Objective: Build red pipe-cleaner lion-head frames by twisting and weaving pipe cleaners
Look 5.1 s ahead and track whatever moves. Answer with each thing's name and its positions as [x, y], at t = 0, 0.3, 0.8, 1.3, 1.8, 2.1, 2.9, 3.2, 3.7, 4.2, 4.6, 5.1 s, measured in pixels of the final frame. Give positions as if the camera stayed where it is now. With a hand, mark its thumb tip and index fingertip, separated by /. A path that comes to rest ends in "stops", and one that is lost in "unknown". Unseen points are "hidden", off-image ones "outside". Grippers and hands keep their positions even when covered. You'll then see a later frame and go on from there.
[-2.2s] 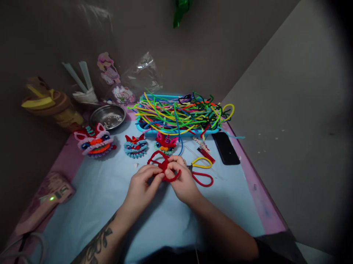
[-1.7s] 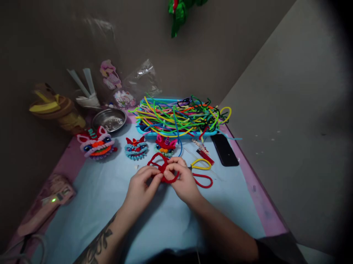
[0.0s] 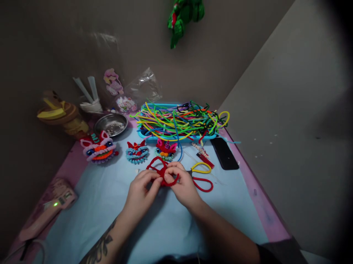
right hand: [166, 175]/[164, 178] [166, 175]/[164, 178] [168, 178]/[164, 174] [165, 176]/[166, 179] [166, 173]/[169, 176] stops

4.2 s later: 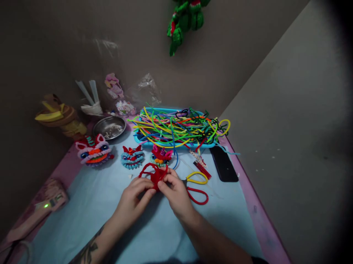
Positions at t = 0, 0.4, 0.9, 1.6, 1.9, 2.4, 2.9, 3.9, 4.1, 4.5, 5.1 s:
red pipe-cleaner lion-head frame: [155, 176] [155, 177] [156, 177] [156, 179] [156, 181] [159, 182] [164, 179] [158, 183] [157, 182] [156, 183] [157, 189]
left hand: [153, 190]/[155, 191] [153, 191]/[156, 193] [154, 190]/[156, 191] [154, 190]/[154, 189] [154, 190]/[155, 190] [157, 195]/[158, 197] [157, 193]/[158, 184] [146, 196]/[149, 187] [156, 198]/[157, 189] [155, 194]/[157, 191] [153, 194]/[156, 188]
right hand: [158, 182]/[162, 188] [159, 183]/[163, 189] [160, 183]/[161, 188] [158, 186]/[160, 191] [163, 182]/[164, 186] [164, 179]/[165, 178] [170, 174]/[170, 180] [169, 183]/[169, 188] [165, 183]/[165, 188] [162, 185]/[160, 191] [162, 184]/[161, 188]

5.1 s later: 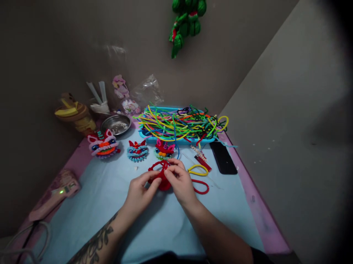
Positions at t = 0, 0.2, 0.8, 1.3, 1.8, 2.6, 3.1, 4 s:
left hand: [158, 179]/[161, 175] [157, 177]/[159, 179] [155, 174]/[156, 177] [157, 176]/[158, 178] [159, 177]/[158, 181] [159, 174]/[158, 176] [159, 176]/[159, 183] [159, 179]/[160, 182]
right hand: [166, 170]/[165, 174] [165, 171]/[164, 173] [164, 175]/[161, 171] [163, 174]/[160, 173] [164, 175]/[162, 179] [162, 179]/[157, 180] [161, 179]/[158, 183] [165, 173]/[164, 168]

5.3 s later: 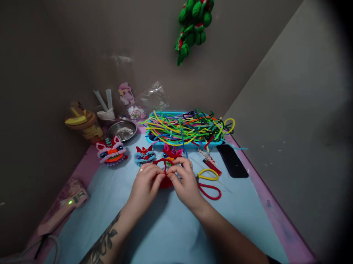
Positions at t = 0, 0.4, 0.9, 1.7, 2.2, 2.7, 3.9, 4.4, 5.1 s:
red pipe-cleaner lion-head frame: [164, 173] [165, 174] [166, 176] [169, 178] [170, 173] [171, 147] [161, 122] [160, 125] [132, 130]
left hand: [163, 173]/[165, 176] [162, 177]/[163, 181] [166, 179]/[166, 184] [165, 177]/[166, 182] [151, 170]/[155, 170] [158, 127]/[161, 125] [151, 122]/[154, 119] [154, 123]/[159, 116] [132, 123]/[133, 130]
right hand: [171, 171]/[168, 173] [170, 177]/[167, 176] [174, 178]/[169, 179] [175, 177]/[171, 173] [184, 165]/[181, 166] [181, 127]/[182, 130] [173, 126]/[175, 131] [169, 129]/[169, 133] [207, 116]/[206, 119]

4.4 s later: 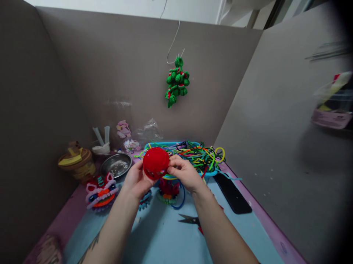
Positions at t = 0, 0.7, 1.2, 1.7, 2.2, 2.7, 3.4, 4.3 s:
red pipe-cleaner lion-head frame: [156, 163] [130, 170] [135, 174] [138, 176] [139, 175] [139, 175] [136, 174] [135, 172]
left hand: [151, 160]/[156, 154] [129, 164]/[130, 170] [134, 170]/[130, 176] [136, 172]/[131, 177] [136, 172]/[133, 177] [137, 170]/[133, 177] [134, 170]/[131, 175] [133, 168]/[131, 174]
right hand: [166, 169]/[166, 171] [199, 151]/[199, 154] [187, 182]/[185, 184] [205, 177]/[199, 175] [214, 169]/[214, 168] [235, 158]/[237, 159] [179, 162]/[171, 152] [181, 169]/[177, 171]

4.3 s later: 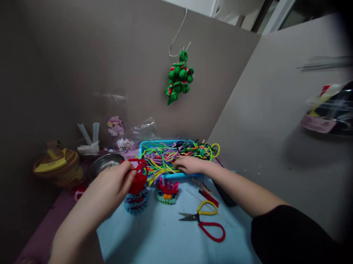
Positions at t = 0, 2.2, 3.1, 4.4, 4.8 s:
red pipe-cleaner lion-head frame: [137, 176] [133, 177] [146, 170] [171, 165] [171, 168]
short red pipe cleaner: hidden hidden [186, 150] [175, 160] [170, 160]
left hand: [136, 172]/[132, 178] [130, 172]/[128, 179] [143, 164]/[141, 170] [165, 164]/[164, 164] [166, 164]/[163, 163]
right hand: [179, 168]/[176, 170] [153, 153]/[154, 149] [185, 154]/[181, 149] [179, 160]/[177, 162] [174, 160]/[173, 163]

